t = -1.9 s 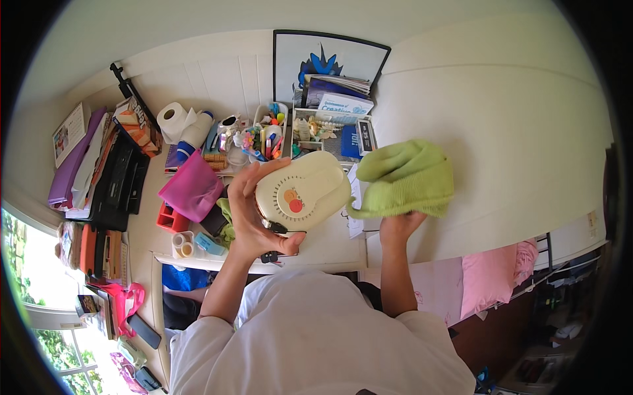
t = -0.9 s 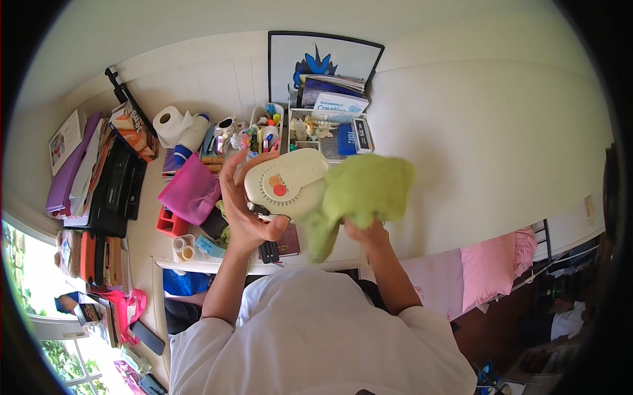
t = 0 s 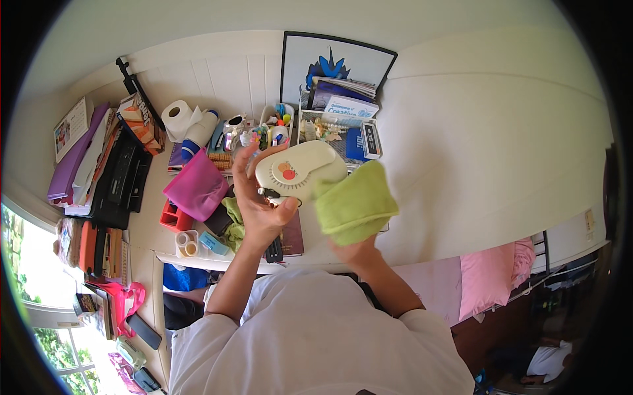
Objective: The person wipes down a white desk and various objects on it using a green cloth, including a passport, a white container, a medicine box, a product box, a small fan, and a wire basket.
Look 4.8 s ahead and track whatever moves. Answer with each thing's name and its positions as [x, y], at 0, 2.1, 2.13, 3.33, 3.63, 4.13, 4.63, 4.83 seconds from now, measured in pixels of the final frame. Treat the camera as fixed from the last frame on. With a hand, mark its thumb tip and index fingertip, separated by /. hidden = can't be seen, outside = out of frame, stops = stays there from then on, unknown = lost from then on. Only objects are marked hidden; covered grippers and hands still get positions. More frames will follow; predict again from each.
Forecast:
small cream portable fan: [301, 171] [323, 171] [325, 171] [324, 177] [325, 189] [319, 194] [306, 202] [306, 206]
green cleaning cloth: [356, 203] [362, 206] [366, 206] [369, 190] [406, 173] [385, 200] [353, 195] [363, 215]
left hand: [300, 198]/[252, 143] [286, 169]/[332, 176] [286, 168]/[333, 176] [294, 183]/[333, 192] [283, 187]/[333, 195] [283, 195]/[328, 200] [270, 204]/[320, 209] [270, 205]/[316, 208]
right hand: [325, 217]/[332, 195] [346, 223]/[343, 208] [347, 224]/[344, 208] [351, 204]/[352, 188] [386, 182]/[390, 169] [356, 214]/[363, 194] [343, 212]/[343, 198] [344, 229]/[346, 215]

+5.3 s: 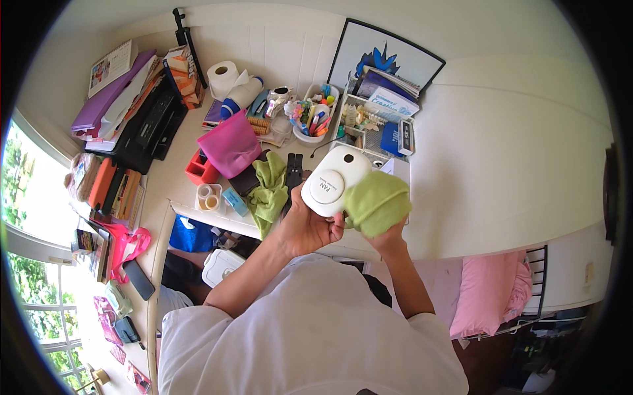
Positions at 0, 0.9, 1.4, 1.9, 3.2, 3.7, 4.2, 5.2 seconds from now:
small cream portable fan: [335, 181] [324, 177] [290, 172] [131, 191] [170, 176] stops
green cleaning cloth: [377, 203] [364, 203] [398, 171] [402, 190] [391, 213] [388, 212] [334, 212] [346, 217]
left hand: [307, 182]/[343, 189] [301, 178]/[330, 189] [252, 178]/[295, 178] [120, 209]/[140, 195] [223, 226]/[221, 234] [262, 236]/[263, 239] [292, 213]/[292, 208] [308, 144]/[312, 148]
right hand: [361, 211]/[375, 186] [344, 218]/[349, 186] [403, 178]/[400, 164] [421, 179]/[422, 168] [411, 200]/[412, 191] [399, 204]/[399, 197] [334, 233]/[332, 230] [357, 230]/[362, 220]

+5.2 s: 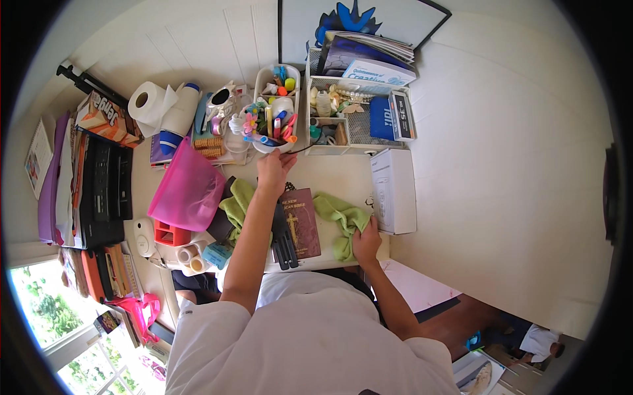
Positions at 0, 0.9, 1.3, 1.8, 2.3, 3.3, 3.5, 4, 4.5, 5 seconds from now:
green cleaning cloth: [343, 219] [343, 221] [342, 220] [343, 224] [343, 224] [340, 219] [334, 213] [340, 196] [335, 200] [359, 225]
white product box: [394, 191] [394, 191] [394, 191] [394, 191] [375, 178] [226, 217] stops
left hand: [277, 148]/[284, 148] [338, 138]/[338, 139] [327, 139]/[331, 137] [324, 137]/[327, 141] [389, 188]/[362, 182] [211, 218]/[183, 205] [207, 220]/[185, 207] [201, 225]/[182, 211] [311, 170]/[309, 162] [327, 132]/[329, 135]
right hand: [358, 229]/[362, 217] [355, 228]/[359, 217] [353, 228]/[357, 217] [380, 227]/[390, 209] [375, 238]/[376, 220] [344, 238]/[345, 211] [333, 211]/[328, 193] [354, 175]/[358, 172] [340, 200]/[339, 181] [369, 230]/[370, 211]

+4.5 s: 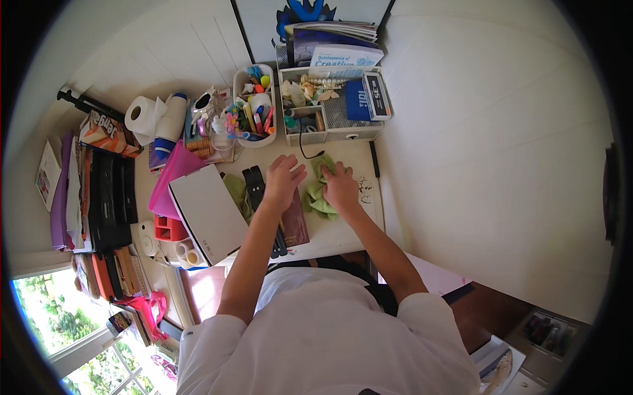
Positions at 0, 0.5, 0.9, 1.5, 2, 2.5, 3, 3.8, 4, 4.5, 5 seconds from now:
green cleaning cloth: [321, 188] [348, 211] [347, 211] [360, 200] stops
white wire basket with stationery: [331, 97] [333, 96] [333, 96] [329, 112] [331, 97] stops
black-framed picture of a blue character: [309, 22] [309, 22] [309, 22] [309, 22] [309, 22] [311, 24] [257, 23] [271, 5] [259, 8] [225, 23] [223, 33]
left hand: [291, 159]/[291, 153] [309, 122]/[314, 126] [315, 128]/[329, 128] [318, 153]/[332, 152] [308, 150]/[301, 157] [247, 27]/[237, 23] [192, 24]/[188, 22] outside outside [158, 21]/[145, 26] [158, 39]/[148, 43]
right hand: [329, 188]/[326, 169] [362, 216]/[361, 197] [362, 214]/[361, 196] [367, 186]/[382, 166] [359, 149]/[369, 141] [358, 157]/[378, 146] [361, 161]/[381, 146] [360, 163]/[379, 143] [359, 162]/[379, 142] [360, 160]/[381, 141] [369, 158]/[385, 145]

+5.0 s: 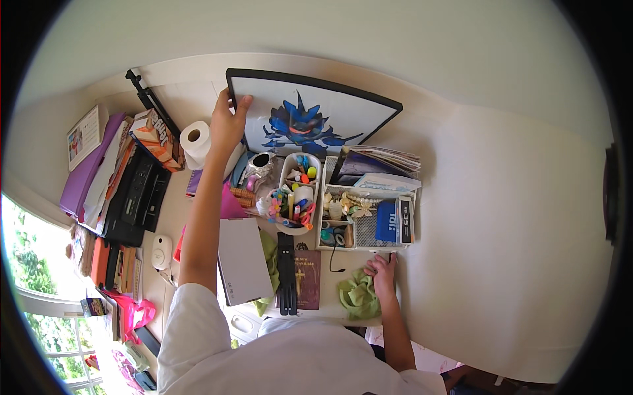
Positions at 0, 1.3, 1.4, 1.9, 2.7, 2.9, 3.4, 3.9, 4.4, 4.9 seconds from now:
green cleaning cloth: [359, 294] [359, 294] [359, 294] [359, 294] [359, 294] [359, 294] [359, 294] [359, 294] [359, 294] [365, 248]
white wire basket with stationery: [369, 208] [369, 208] [369, 208] [368, 212] [367, 210] [365, 211] [380, 211] [345, 179] [322, 164] [315, 161]
black-framed picture of a blue character: [304, 118] [323, 94] stops
left hand: [249, 97]/[236, 91] [345, 266]/[342, 264] [347, 270]/[343, 267] [350, 239]/[358, 239] [344, 246]/[355, 243] [342, 246]/[354, 244] [346, 250]/[361, 249] [308, 229]/[326, 223] [275, 211]/[293, 209] [267, 211]/[286, 212]
right hand: [376, 263]/[392, 253] [374, 273]/[389, 259] [376, 275]/[388, 262] [382, 264]/[389, 258] [383, 247]/[391, 249] [383, 250]/[384, 247] [390, 265]/[391, 261] [364, 235]/[369, 224] [331, 219]/[346, 211] [371, 250]/[380, 234]

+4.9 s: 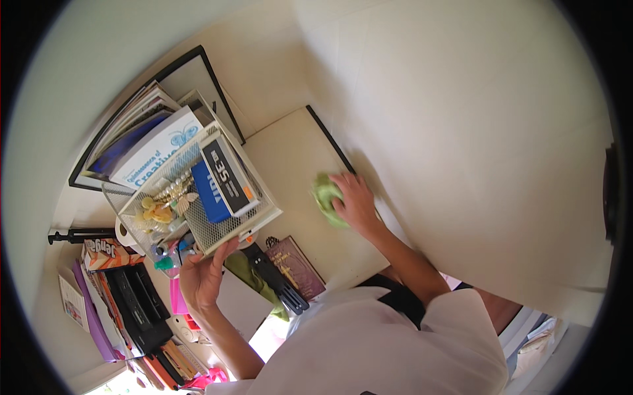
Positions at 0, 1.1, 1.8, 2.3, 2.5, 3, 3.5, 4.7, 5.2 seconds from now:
green cleaning cloth: [331, 198] [277, 150] [321, 143] [286, 151] [284, 177] [285, 183] [328, 154] [291, 57] [292, 56]
left hand: [199, 257]/[222, 236] [192, 268]/[209, 246] [194, 265]/[208, 242] [189, 275]/[203, 256] [190, 273]/[203, 252] [193, 265]/[209, 243] [198, 261]/[218, 238] stops
right hand: [337, 199]/[333, 179] [265, 152]/[262, 141] [310, 140]/[313, 133] [264, 160]/[260, 155] [264, 179]/[260, 175] [263, 191]/[254, 185] [313, 146]/[320, 135] [285, 63]/[299, 37] [282, 75]/[286, 45]

